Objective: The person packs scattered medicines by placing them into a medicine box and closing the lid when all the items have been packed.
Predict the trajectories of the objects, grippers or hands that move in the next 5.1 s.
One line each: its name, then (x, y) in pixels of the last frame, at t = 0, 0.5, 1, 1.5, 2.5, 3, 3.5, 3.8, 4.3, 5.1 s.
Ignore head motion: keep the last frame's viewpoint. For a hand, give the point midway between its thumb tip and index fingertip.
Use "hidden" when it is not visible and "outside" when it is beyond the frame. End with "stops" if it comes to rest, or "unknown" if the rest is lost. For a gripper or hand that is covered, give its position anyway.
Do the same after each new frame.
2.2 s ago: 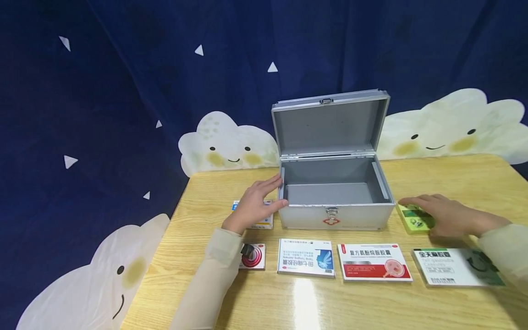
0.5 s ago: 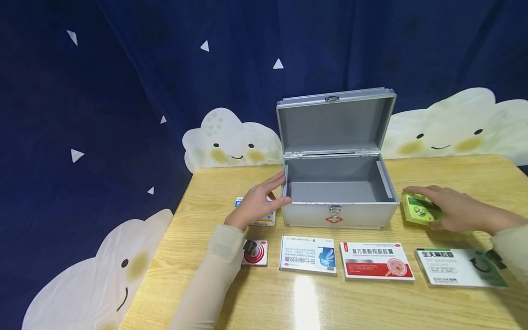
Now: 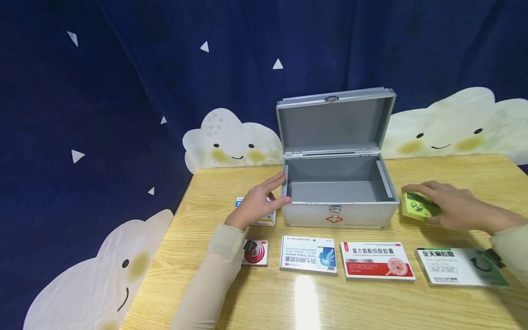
yellow-green medicine box: (428, 208) (433, 209) (438, 206) (440, 200) (435, 189) (431, 188) (428, 183) (420, 181) (412, 178) (388, 172)
right hand: (414, 205) (415, 203) (422, 196) (423, 190) (417, 182) (414, 182) (408, 177) (403, 176) (395, 174) (374, 170)

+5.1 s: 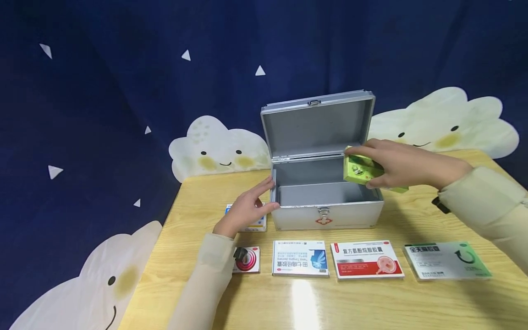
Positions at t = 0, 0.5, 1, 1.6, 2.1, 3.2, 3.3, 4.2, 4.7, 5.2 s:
yellow-green medicine box: (371, 172) (358, 170) (350, 172) (334, 171) (327, 171) (326, 179) (326, 179) (327, 184) (330, 185) (331, 187)
right hand: (357, 171) (344, 171) (336, 173) (321, 173) (315, 173) (315, 181) (316, 180) (319, 184) (322, 185) (323, 186)

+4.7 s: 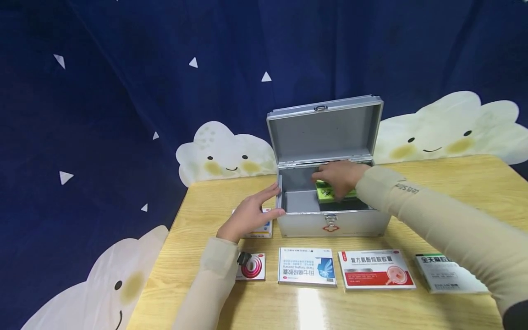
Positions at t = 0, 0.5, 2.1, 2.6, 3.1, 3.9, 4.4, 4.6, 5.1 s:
yellow-green medicine box: (337, 191) (338, 193) (340, 198) (340, 199) (342, 198) (346, 196) stops

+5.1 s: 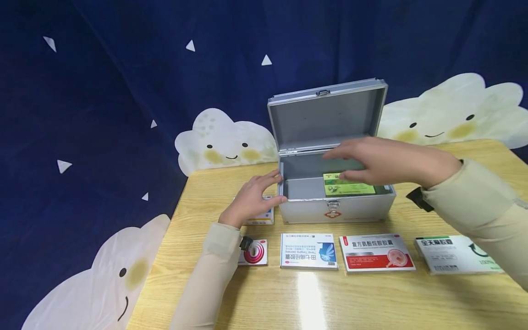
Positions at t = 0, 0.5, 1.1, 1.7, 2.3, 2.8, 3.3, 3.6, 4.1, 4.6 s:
right hand: (332, 170) (351, 174) (386, 190) (401, 198) (410, 210) (415, 221) (419, 229) (424, 234) (423, 239) (434, 253)

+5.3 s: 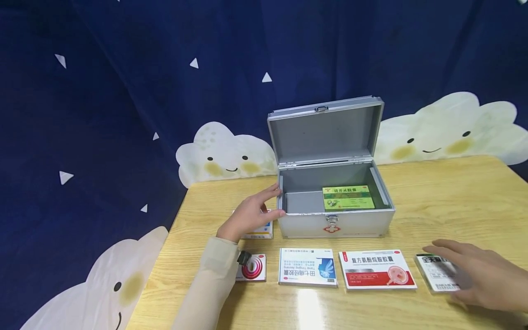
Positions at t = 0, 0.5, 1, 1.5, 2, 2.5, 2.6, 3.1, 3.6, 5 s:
white and green medicine box with black lettering: (460, 272) (460, 272) (460, 272) (460, 271) (460, 271) (459, 271) (460, 271) (459, 273) (459, 273) (466, 257)
right hand: (436, 273) (436, 277) (435, 275) (436, 273) (435, 273) (435, 273) (435, 273) (435, 273) (435, 273) (442, 257)

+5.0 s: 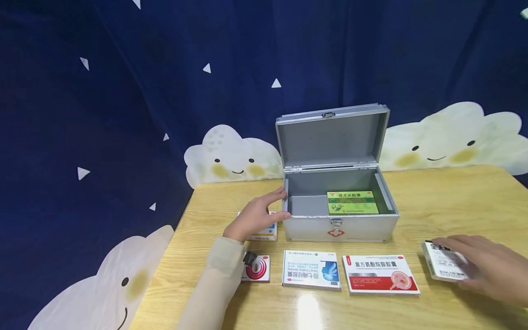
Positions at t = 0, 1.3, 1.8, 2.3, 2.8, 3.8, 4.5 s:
white and green medicine box with black lettering: (469, 262) (474, 257) (477, 253) (475, 243) (475, 234) (464, 226) (460, 219)
right hand: (445, 263) (452, 255) (452, 249) (451, 240) (450, 230) (442, 225) (436, 220)

